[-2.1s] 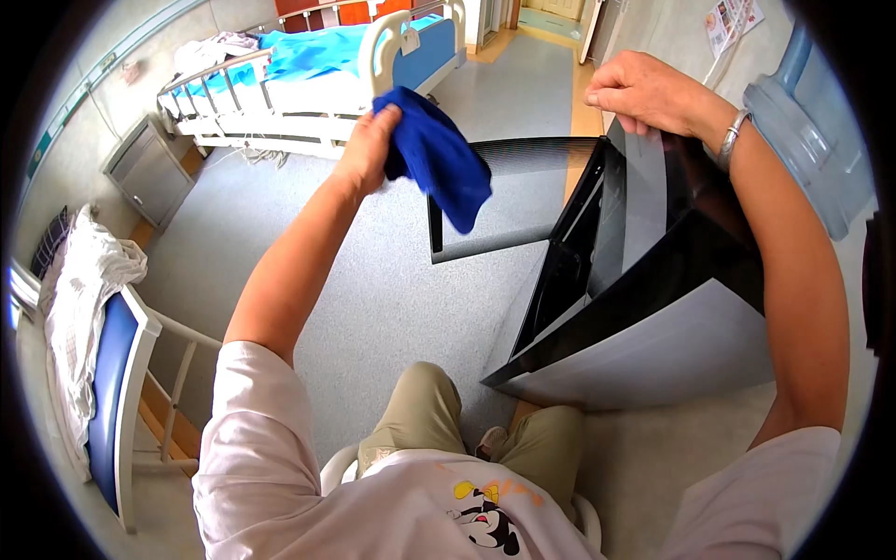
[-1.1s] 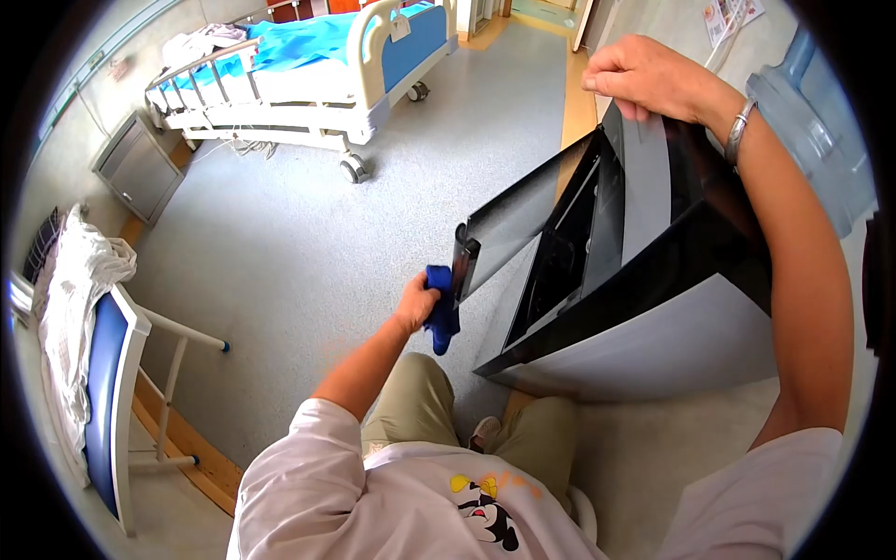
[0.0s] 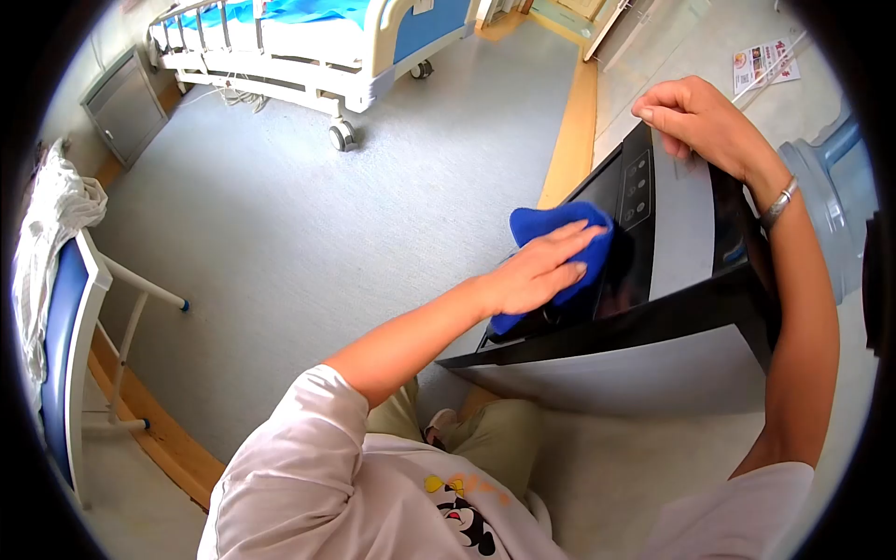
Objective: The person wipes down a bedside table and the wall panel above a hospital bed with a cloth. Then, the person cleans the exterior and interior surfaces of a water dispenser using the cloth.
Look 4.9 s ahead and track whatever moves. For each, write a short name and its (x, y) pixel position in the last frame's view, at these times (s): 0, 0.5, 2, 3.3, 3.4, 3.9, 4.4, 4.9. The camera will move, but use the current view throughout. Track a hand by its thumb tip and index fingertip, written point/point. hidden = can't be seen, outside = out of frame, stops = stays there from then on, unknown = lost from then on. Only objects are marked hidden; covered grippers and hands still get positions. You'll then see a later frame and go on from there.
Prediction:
blue cleaning cloth: (560, 252) (550, 244) (571, 325) (716, 397) (725, 406) (728, 408) (535, 336) (504, 220)
tinted transparent water dispenser door: (557, 255) (566, 266) hidden hidden hidden (529, 242) (549, 221) (530, 211)
left hand: (577, 275)/(597, 231) (569, 207)/(567, 187) (583, 365)/(614, 351) (535, 320)/(557, 295) (539, 316)/(553, 297) (477, 227)/(484, 235) (485, 219)/(485, 225) (476, 210)/(474, 218)
right hand: (643, 110)/(653, 131) (644, 112)/(651, 129) (582, 425)/(591, 418) (701, 374)/(733, 367) (721, 384)/(755, 382) (729, 387)/(762, 383) (496, 343)/(484, 322) (541, 191)/(567, 166)

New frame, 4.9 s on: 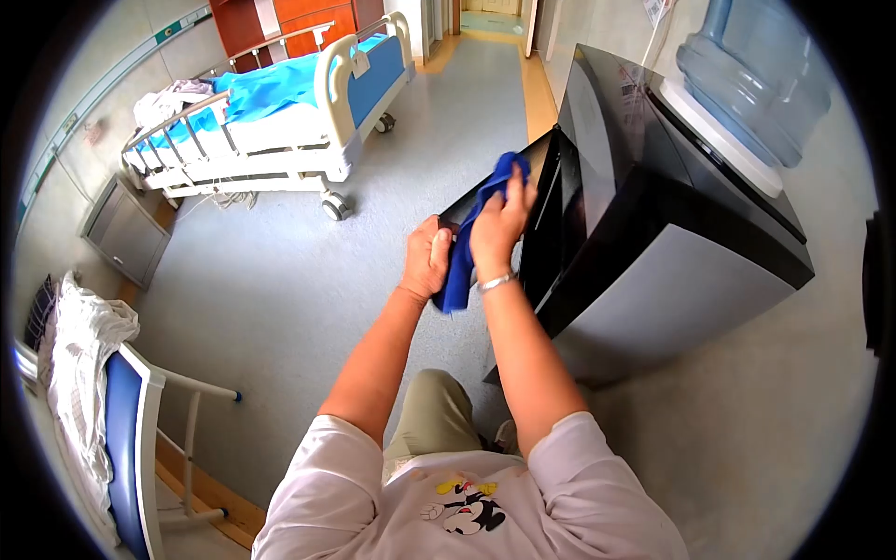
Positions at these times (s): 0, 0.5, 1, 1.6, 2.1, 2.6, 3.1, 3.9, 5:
blue cleaning cloth: (476, 228) (470, 257) (454, 269) (489, 202) (467, 199) (542, 180) (438, 187) (515, 184) (404, 219)
tinted transparent water dispenser door: (493, 213) (493, 210) (511, 218) (506, 240) (490, 198) (467, 183) (486, 177) (467, 182) (470, 180)
left hand: (448, 227)/(453, 236) (440, 223)/(455, 229) (440, 248)/(431, 221) (481, 218)/(471, 191) (453, 173)/(444, 169) (539, 129)/(539, 127) (426, 159)/(421, 146) (510, 140)/(507, 137) (388, 196)/(388, 168)
right hand: (496, 193)/(510, 165) (490, 227)/(511, 208) (457, 247)/(469, 217) (666, 111)/(647, 63) (553, 94)/(547, 88) (548, 105)/(542, 104) (544, 98)/(540, 106) (538, 103)/(535, 110) (535, 103)/(539, 110)

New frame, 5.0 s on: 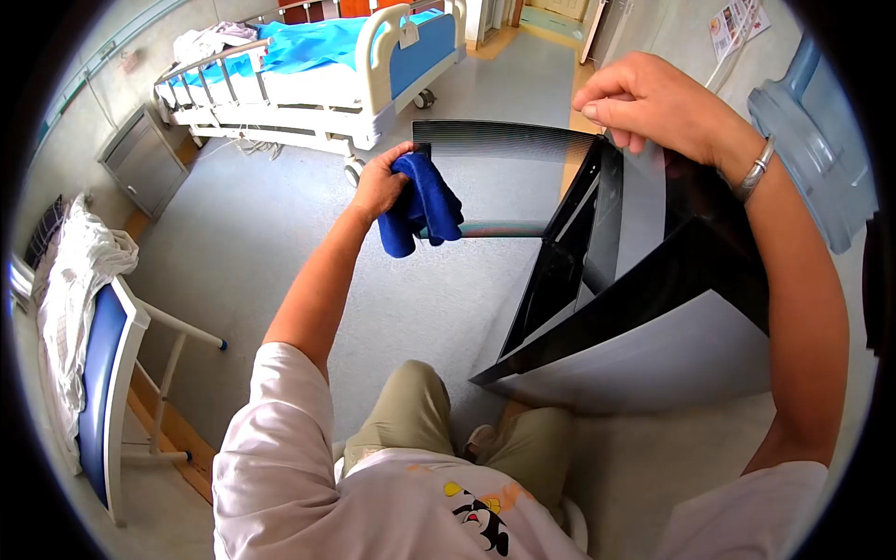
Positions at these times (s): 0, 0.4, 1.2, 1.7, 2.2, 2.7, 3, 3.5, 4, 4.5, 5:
blue cleaning cloth: (420, 203) (438, 233) (501, 256) (530, 264) (512, 291) (518, 288) (529, 256) (531, 261) (513, 308) (494, 341) (524, 260)
tinted transparent water dispenser door: (497, 178) (488, 175) (481, 167) stops
left hand: (407, 176)/(413, 146) (424, 215)/(421, 185) (487, 240)/(491, 237) (537, 254)/(528, 254) (531, 270)/(520, 272) (537, 275)/(535, 268) (546, 256)/(533, 247) (543, 259)/(533, 260) (526, 310)/(513, 302) (511, 338)/(500, 330) (541, 264)/(532, 263)
right hand: (590, 108)/(590, 117) (588, 110)/(589, 116) (595, 119)/(582, 118) (606, 113)/(592, 111) (609, 110)/(601, 108) unknown

